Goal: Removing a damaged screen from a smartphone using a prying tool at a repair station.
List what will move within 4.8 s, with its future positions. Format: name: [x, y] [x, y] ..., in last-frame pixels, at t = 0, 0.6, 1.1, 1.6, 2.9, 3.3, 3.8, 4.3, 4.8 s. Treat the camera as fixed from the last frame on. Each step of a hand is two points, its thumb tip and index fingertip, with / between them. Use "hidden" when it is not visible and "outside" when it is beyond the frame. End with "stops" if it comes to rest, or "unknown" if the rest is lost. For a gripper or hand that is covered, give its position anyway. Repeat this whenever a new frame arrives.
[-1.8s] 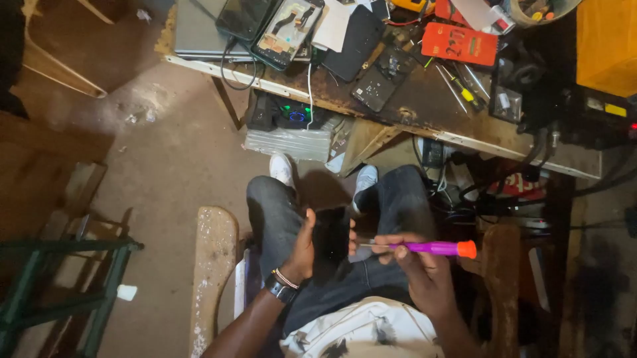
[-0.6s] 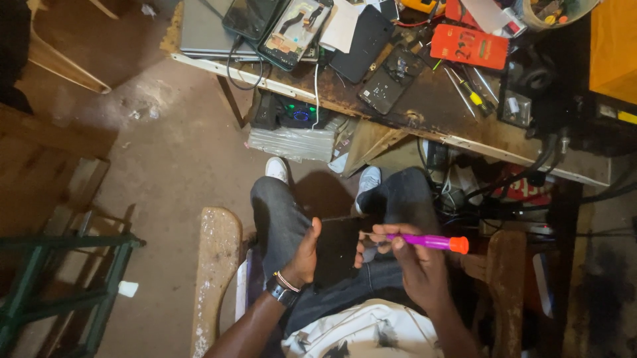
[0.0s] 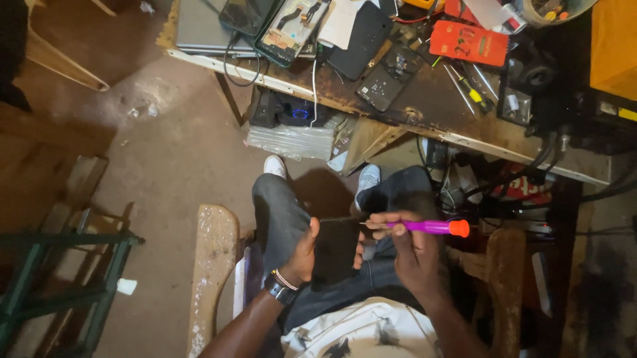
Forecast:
black smartphone with damaged screen: [334, 254] [330, 248] [328, 242] [319, 240] [327, 248] [330, 245] [334, 240] stops
purple screwdriver with orange cap: [418, 227] [446, 103] [440, 92] stops
metal prying tool: [459, 89] [459, 89] [459, 89] [458, 96] [395, 210] [366, 191] [360, 189] [364, 192] [365, 195]
left hand: [313, 219]/[362, 238] [307, 216]/[355, 231] [301, 213]/[352, 225] [288, 208]/[345, 219] [304, 218]/[351, 225] [306, 224]/[350, 227] [304, 231]/[358, 233] [308, 236]/[361, 231] [307, 235]/[361, 242]
right hand: [397, 227]/[381, 219] [443, 115]/[447, 117] [465, 109]/[468, 105] [461, 126]/[479, 116] [381, 226]/[380, 215] [360, 224]/[360, 221] [347, 241]/[357, 236] [354, 240]/[365, 240] [356, 246]/[365, 244]

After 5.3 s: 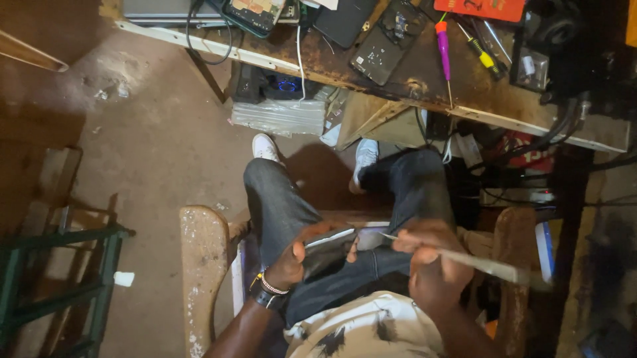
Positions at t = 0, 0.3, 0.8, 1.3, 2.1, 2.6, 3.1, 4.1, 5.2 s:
black smartphone with damaged screen: [327, 251] [328, 251] [329, 238] [329, 238] [328, 235] [326, 243] [327, 235] [331, 242] [332, 239]
metal prying tool: [466, 260] [420, 283] [411, 289] [412, 289] [417, 261] [420, 227] [418, 211] [397, 200] [400, 206]
left hand: [297, 247]/[355, 246] [296, 245]/[354, 235] [298, 250]/[353, 229] [297, 252]/[352, 229] [298, 246]/[351, 234] [290, 246]/[352, 229] [292, 248]/[353, 234] [294, 249]/[358, 245] [302, 250]/[360, 241]
right hand: [428, 255]/[403, 238] [392, 271]/[380, 250] [384, 273]/[373, 245] [382, 272]/[369, 247] [395, 251]/[373, 241] [377, 218]/[361, 216] [378, 217]/[365, 220] [381, 211]/[363, 223] [370, 220]/[357, 232]

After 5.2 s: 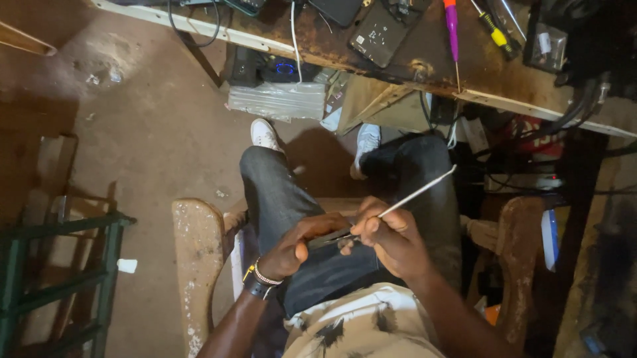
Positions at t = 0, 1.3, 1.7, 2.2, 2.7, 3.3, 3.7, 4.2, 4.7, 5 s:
metal prying tool: [401, 202] [411, 210] [416, 208] [410, 217] [382, 203] [374, 208] [368, 202] [363, 215] [356, 196] [352, 194]
left hand: [295, 252]/[358, 239] [305, 255]/[349, 227] [297, 256]/[352, 245] [295, 252]/[354, 245] [305, 240]/[353, 248] [319, 233]/[355, 247] [323, 230]/[342, 248] [326, 230]/[336, 252] [332, 232]/[332, 252] [341, 239]/[336, 246]
right hand: [369, 218]/[356, 228] [372, 224]/[363, 221] [383, 219]/[366, 221] [378, 225]/[362, 226] [360, 221]/[343, 235] [346, 226]/[337, 235] [347, 218]/[334, 232] [336, 230]/[334, 237] [336, 215]/[333, 231] [335, 208]/[334, 228]

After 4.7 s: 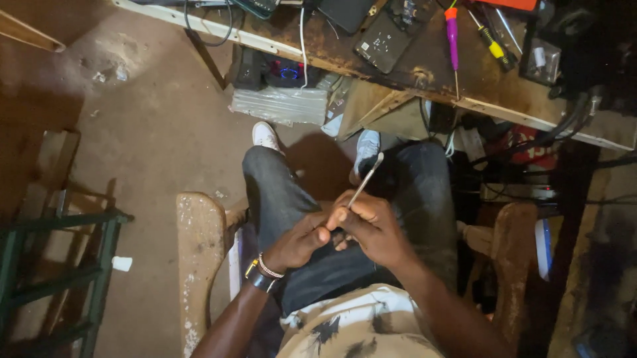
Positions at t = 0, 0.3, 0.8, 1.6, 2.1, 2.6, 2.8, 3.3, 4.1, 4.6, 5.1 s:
black smartphone with damaged screen: [336, 235] [341, 232] [337, 233] [316, 206] [394, 144] [462, 99] [466, 83] [465, 71] [455, 69] [460, 67] [452, 70]
metal prying tool: [357, 192] [354, 190] [344, 185] [443, 172] [459, 87] [531, 37] [559, 26] [542, 24] [532, 24] [535, 32] [510, 35]
left hand: [335, 224]/[333, 246] [343, 231]/[337, 240] [340, 239]/[329, 238] [288, 248]/[342, 195] [395, 128]/[412, 115] [456, 44]/[497, 72] [462, 28]/[500, 59] [450, 19]/[498, 40] [436, 23]/[483, 44] [439, 21]/[487, 38] [436, 19]/[478, 36]
right hand: [338, 210]/[334, 226] [338, 203]/[336, 223] [331, 201]/[332, 223] [400, 176]/[384, 173] [435, 100]/[422, 107] [508, 52]/[490, 64] [530, 36]/[506, 53] [511, 34]/[489, 51] [502, 34]/[482, 53] [501, 43]/[481, 57] [489, 42]/[471, 59]

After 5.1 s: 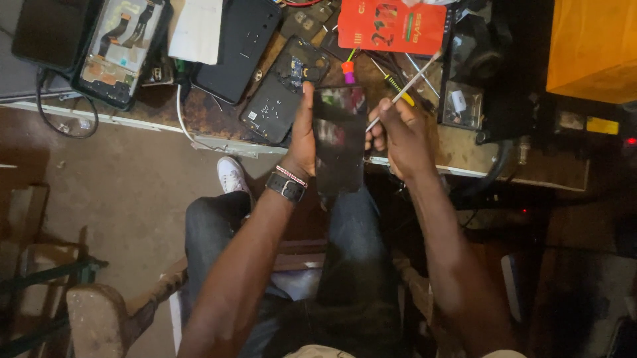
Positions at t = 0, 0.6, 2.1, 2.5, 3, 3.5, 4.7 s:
metal prying tool: [404, 91] [417, 98] [404, 103] stops
left hand: [309, 88]/[361, 100] [304, 95]/[359, 100] [305, 84]/[370, 108] [306, 84]/[369, 105] [312, 96]/[357, 114] [314, 93]/[361, 111] [322, 98]/[370, 108]
right hand: [382, 101]/[370, 117] [390, 105]/[374, 117] [402, 95]/[384, 99] [388, 100]/[376, 102] [386, 100]/[375, 103] [395, 94]/[377, 105] [413, 88]/[387, 98]

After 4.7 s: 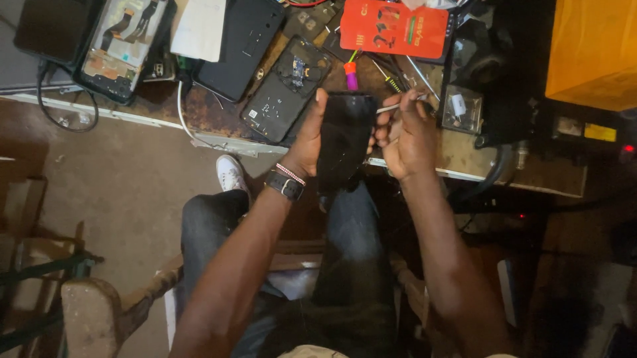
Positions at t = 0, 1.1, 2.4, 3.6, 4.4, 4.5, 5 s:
black smartphone with damaged screen: [344, 141] [346, 142] [348, 142] [349, 141] [352, 157] stops
metal prying tool: [402, 103] [397, 102] [402, 99] [371, 86] stops
left hand: [322, 99]/[370, 110] [321, 99]/[372, 116] [325, 98]/[372, 113] [342, 94]/[351, 87] [371, 107]/[360, 105] [373, 109]/[361, 105] [366, 115]/[358, 109]
right hand: [413, 92]/[387, 100] [408, 87]/[388, 100] [415, 84]/[392, 97] [340, 137]/[367, 92] [351, 144]/[381, 106] [353, 142]/[381, 108] [361, 150]/[377, 128]

